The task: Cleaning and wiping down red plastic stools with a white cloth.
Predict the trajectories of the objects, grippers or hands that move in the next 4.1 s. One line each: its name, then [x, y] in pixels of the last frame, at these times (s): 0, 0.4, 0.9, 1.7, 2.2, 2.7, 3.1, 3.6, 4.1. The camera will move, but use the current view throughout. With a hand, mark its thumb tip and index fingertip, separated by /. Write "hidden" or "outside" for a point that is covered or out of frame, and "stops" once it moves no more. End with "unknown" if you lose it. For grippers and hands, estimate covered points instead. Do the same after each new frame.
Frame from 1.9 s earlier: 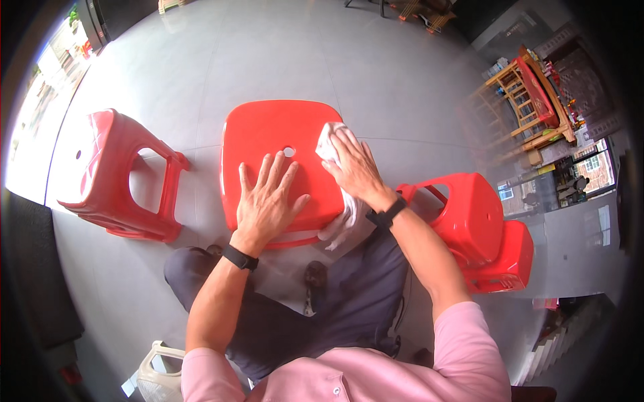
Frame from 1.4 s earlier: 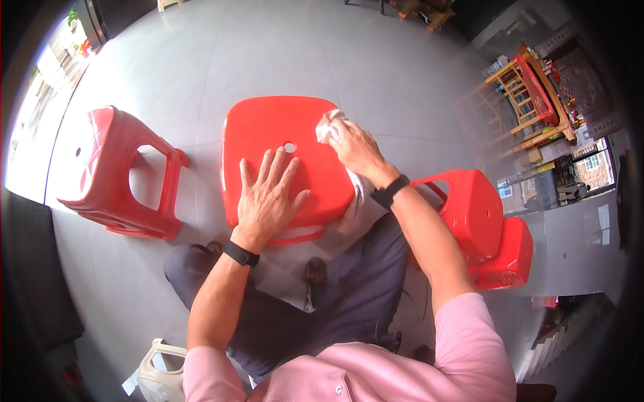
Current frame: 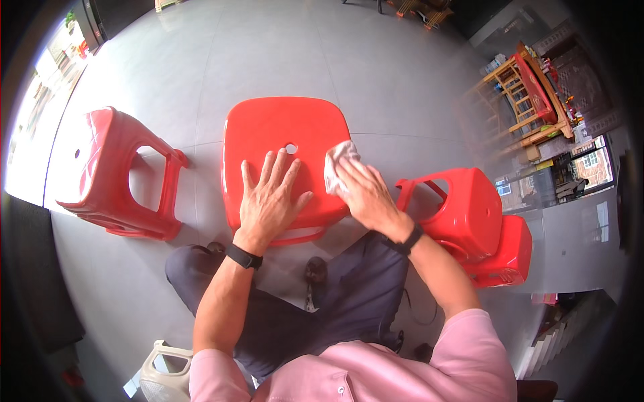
white cloth: [340, 165] [328, 124] [341, 119] [338, 161] [331, 132] [326, 118] [340, 149] [320, 217] [245, 237]
left hand: [307, 194]/[296, 160] [306, 194]/[295, 161] [310, 189]/[299, 157] [307, 193]/[296, 160] [307, 193]/[296, 161] [307, 192]/[296, 159] [309, 189]/[291, 152] [274, 198]/[279, 164] [195, 223]/[210, 196]
right hand: [339, 188]/[339, 164] [331, 137]/[331, 129] [337, 129]/[332, 116] [331, 185]/[334, 164] [330, 144]/[332, 125] [327, 132]/[326, 115] [334, 187]/[333, 166] [330, 221]/[298, 215] [370, 154]/[345, 145]

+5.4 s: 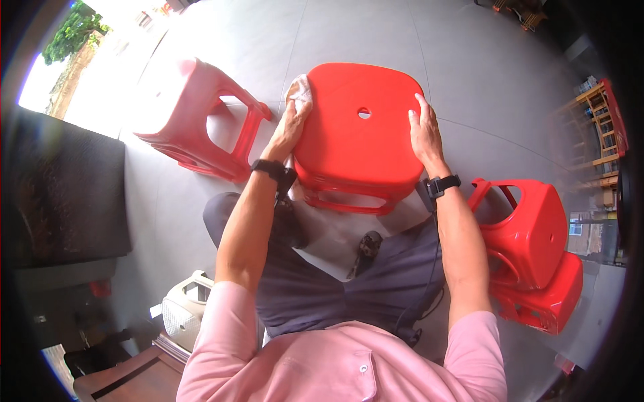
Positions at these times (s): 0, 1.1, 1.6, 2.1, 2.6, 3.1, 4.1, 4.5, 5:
white cloth: [299, 100] [344, 153] [282, 85] [354, 83] [312, 77] [300, 110] [304, 115] [328, 134] [327, 106]
left hand: [309, 104]/[302, 104] [369, 170]/[361, 145] [318, 89]/[326, 78] [415, 106]/[423, 86] [323, 79]/[325, 74] [305, 120]/[310, 118] [312, 133]/[323, 120] [337, 164]/[343, 135] [324, 134]/[336, 112]
right hand: [412, 111]/[420, 95] [412, 108]/[420, 93] [403, 108]/[412, 91] [410, 113]/[427, 101] [417, 113]/[432, 102] [420, 112]/[436, 101] [410, 111]/[428, 98] stops

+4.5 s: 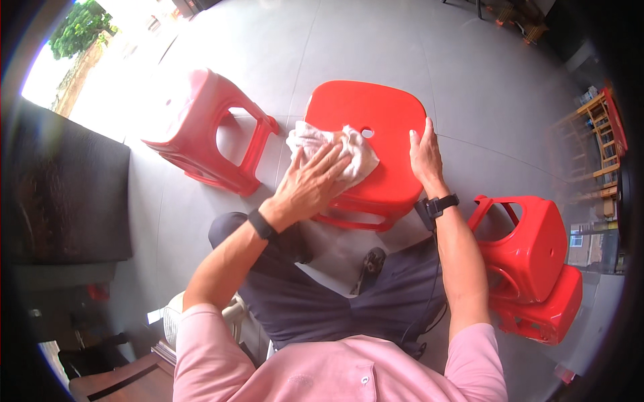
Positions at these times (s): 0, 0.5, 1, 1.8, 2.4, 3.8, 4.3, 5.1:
white cloth: [332, 154] [332, 126] [289, 161] [327, 125] [339, 167] [335, 127] [341, 143] [326, 143]
left hand: [340, 183]/[347, 155] [328, 153]/[340, 132] [259, 164]/[267, 155] [334, 132]/[339, 112] [346, 204]/[361, 180] [348, 157]/[362, 137] [357, 164]/[363, 141] [333, 105]/[329, 103]

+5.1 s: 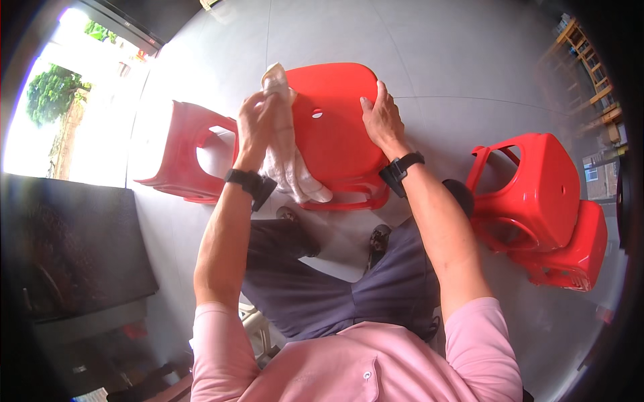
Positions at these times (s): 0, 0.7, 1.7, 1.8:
white cloth: [285, 136] [292, 133] [296, 153] [297, 153]
left hand: [279, 98]/[277, 97] [322, 110]/[316, 95] [317, 180]/[328, 172] [320, 187]/[330, 178]

